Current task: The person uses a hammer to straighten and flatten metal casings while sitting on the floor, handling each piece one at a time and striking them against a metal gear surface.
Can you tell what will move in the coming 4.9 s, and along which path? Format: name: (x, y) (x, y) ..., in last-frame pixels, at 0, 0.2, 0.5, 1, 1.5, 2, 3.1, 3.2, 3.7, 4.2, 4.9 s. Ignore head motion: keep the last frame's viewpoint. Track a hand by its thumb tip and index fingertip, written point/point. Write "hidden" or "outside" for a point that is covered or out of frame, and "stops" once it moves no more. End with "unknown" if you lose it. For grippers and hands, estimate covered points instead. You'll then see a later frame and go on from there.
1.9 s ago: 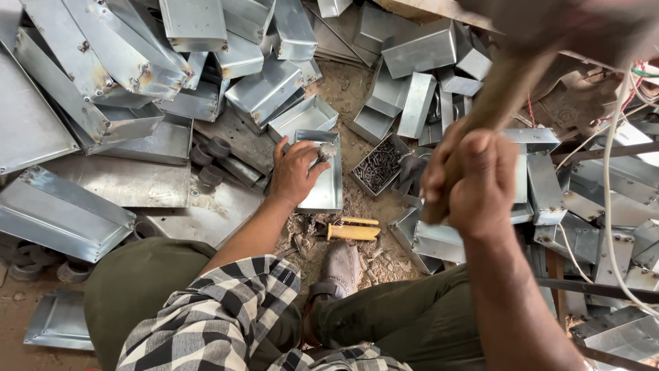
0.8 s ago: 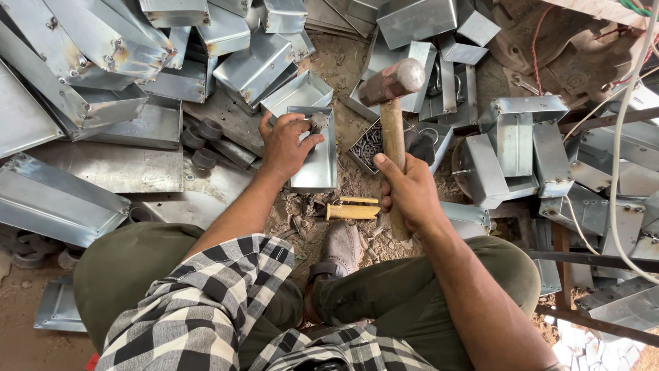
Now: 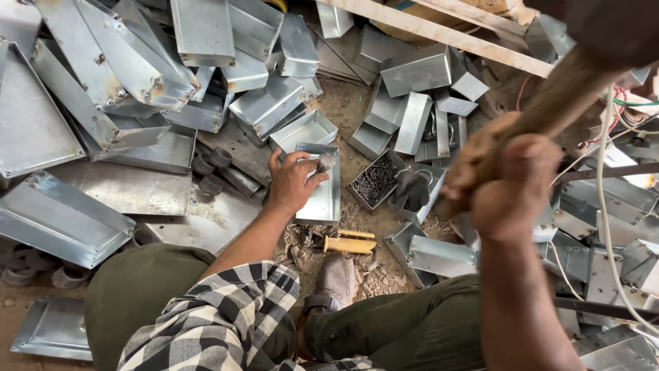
wooden-handled hammer: (561, 93) (356, 171) (391, 166) (388, 165) (451, 122) (368, 163) (356, 177) (366, 177) (390, 160) (354, 177) (382, 168)
steel punch: (324, 164) (316, 166) (314, 153) (319, 162) (323, 164) (318, 161) (312, 172) (320, 167) (322, 165) (311, 174) (316, 159)
right hand: (531, 153)/(479, 173) (359, 195)/(367, 217) (390, 187)/(391, 214) (387, 187)/(390, 212) (440, 161)/(425, 184) (372, 195)/(376, 214) (363, 203)/(374, 225) (367, 200)/(375, 222) (390, 184)/(388, 205) (358, 201)/(371, 217) (380, 188)/(378, 207)

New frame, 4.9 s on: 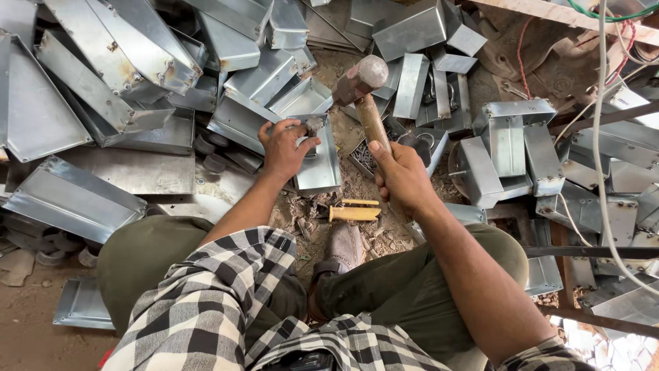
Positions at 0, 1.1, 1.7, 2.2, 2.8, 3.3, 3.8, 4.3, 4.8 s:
wooden-handled hammer: (373, 122) (376, 147) (365, 191) (371, 199) stops
steel punch: (312, 127) (285, 123) (311, 125) hidden hidden hidden outside (77, 336) (69, 346)
shallow metal tray: (317, 160) (320, 154) (348, 113) (314, 83) (251, 47) (205, 33) outside (70, 319) (73, 318)
left hand: (319, 143)/(309, 138) (309, 137)/(286, 133) (316, 138)/(323, 134) (295, 114)/(313, 121) (261, 98)/(282, 115) (240, 82)/(257, 90) outside (90, 333)/(88, 338) (80, 331)/(76, 336)
right hand: (373, 142)/(374, 163) (374, 161)/(376, 170) (383, 212)/(369, 196) (347, 169)/(346, 144) (353, 171)/(350, 147) (349, 184)/(341, 159) (362, 177)/(343, 152) (367, 178)/(354, 159) (374, 171)/(362, 150)

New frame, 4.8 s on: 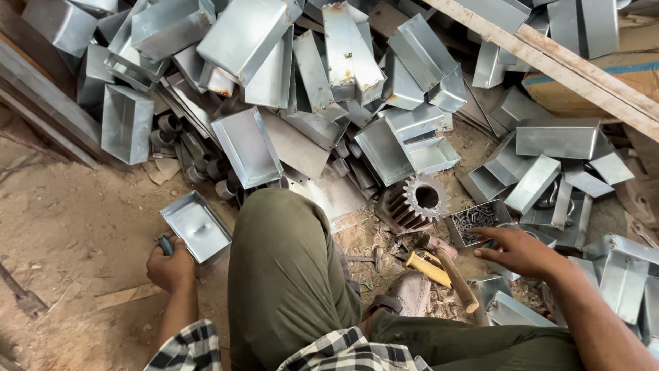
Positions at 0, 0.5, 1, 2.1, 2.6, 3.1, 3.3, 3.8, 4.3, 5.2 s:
steel punch: (166, 245) (207, 161) (216, 160) (198, 163) (197, 175) (205, 192) (209, 194) (206, 194) (199, 204) (163, 184)
shallow metal tray: (197, 227) (220, 232) stops
shallow metal tray: (247, 147) (247, 147) (247, 150) (227, 160) (224, 175) (220, 202) (220, 204) (217, 204) (210, 217) (182, 203)
left hand: (178, 239)/(173, 241) (223, 160)/(219, 160) (234, 164)/(226, 167) (208, 173)/(198, 183) (205, 184)/(198, 186) (202, 203)/(198, 206) (208, 207)/(203, 199) (206, 207)/(199, 198) (200, 219)/(192, 205) (166, 200)/(154, 194)

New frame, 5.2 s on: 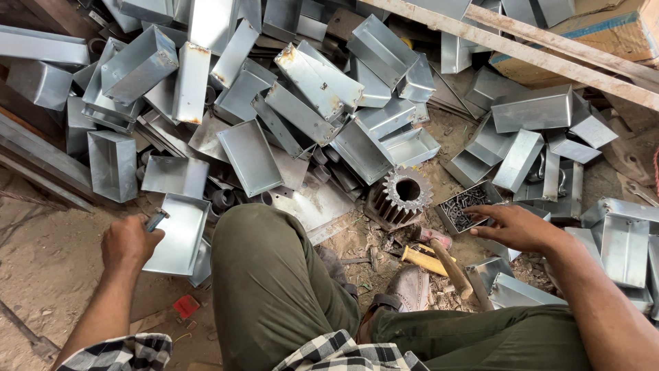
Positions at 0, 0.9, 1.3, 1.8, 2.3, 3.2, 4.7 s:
steel punch: (155, 221) (202, 129) (394, 137) (385, 213) (366, 253) (377, 260) hidden
shallow metal tray: (177, 235) (231, 136) (419, 160) (432, 190) (418, 203) (415, 199) (376, 279)
left hand: (162, 235)/(150, 231) (205, 138)/(191, 130) (396, 145)/(383, 148) (388, 228)/(374, 227) (349, 251)/(357, 250) (356, 231)/(363, 232) (383, 198)/(371, 190)
right hand: (471, 231)/(464, 209) (442, 230)/(432, 203) (438, 198)/(433, 170) (447, 204)/(440, 209) (435, 218)/(433, 212) (426, 223)/(430, 214) (415, 279)/(393, 260)

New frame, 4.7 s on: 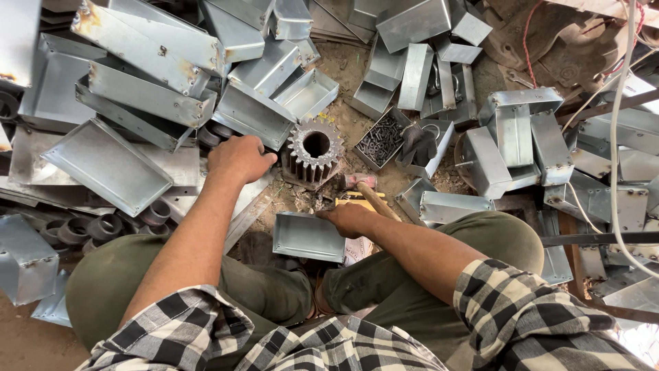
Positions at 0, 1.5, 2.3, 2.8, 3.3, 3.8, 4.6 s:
rectangular metal box: (253, 114) (250, 98) (265, 91) (294, 91) (249, 186) (259, 189) (245, 194)
left hand: (274, 160)/(260, 155) (278, 100)/(266, 98) (271, 79)/(264, 79) (282, 75)/(268, 54) (246, 169)/(250, 163) (254, 180)/(257, 182) (312, 268)/(318, 243)
right hand: (342, 224)/(317, 213) (329, 213)/(308, 180) (339, 220)/(317, 187) (336, 217)/(315, 184) (333, 214)/(313, 184) (337, 203)/(322, 175) (317, 107)/(316, 98)

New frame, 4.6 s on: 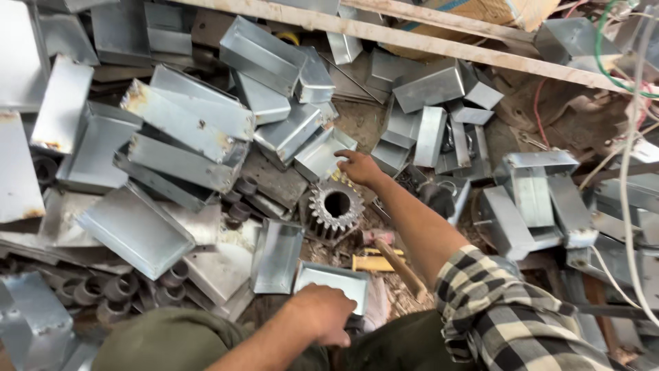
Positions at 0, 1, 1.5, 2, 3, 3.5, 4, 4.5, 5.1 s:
open metal box: (324, 154) (311, 166) (256, 250) (240, 238) (247, 307) (247, 307) (247, 307) (247, 307) hidden
left hand: (340, 342)/(344, 312) (353, 326)/(354, 299) (345, 347)/(337, 324) (338, 346)/(329, 322) (338, 305)/(338, 282) (334, 303)/(337, 277) (336, 301)/(338, 273) (337, 302)/(339, 275) (336, 176)/(328, 170)
right hand: (339, 166)/(338, 156) (340, 168)/(334, 171) (290, 236)/(287, 236) (275, 268)/(254, 236) (389, 210)/(378, 194) (380, 207)/(371, 188) (383, 205)/(373, 187) (383, 204)/(375, 186) (377, 183)/(371, 177)

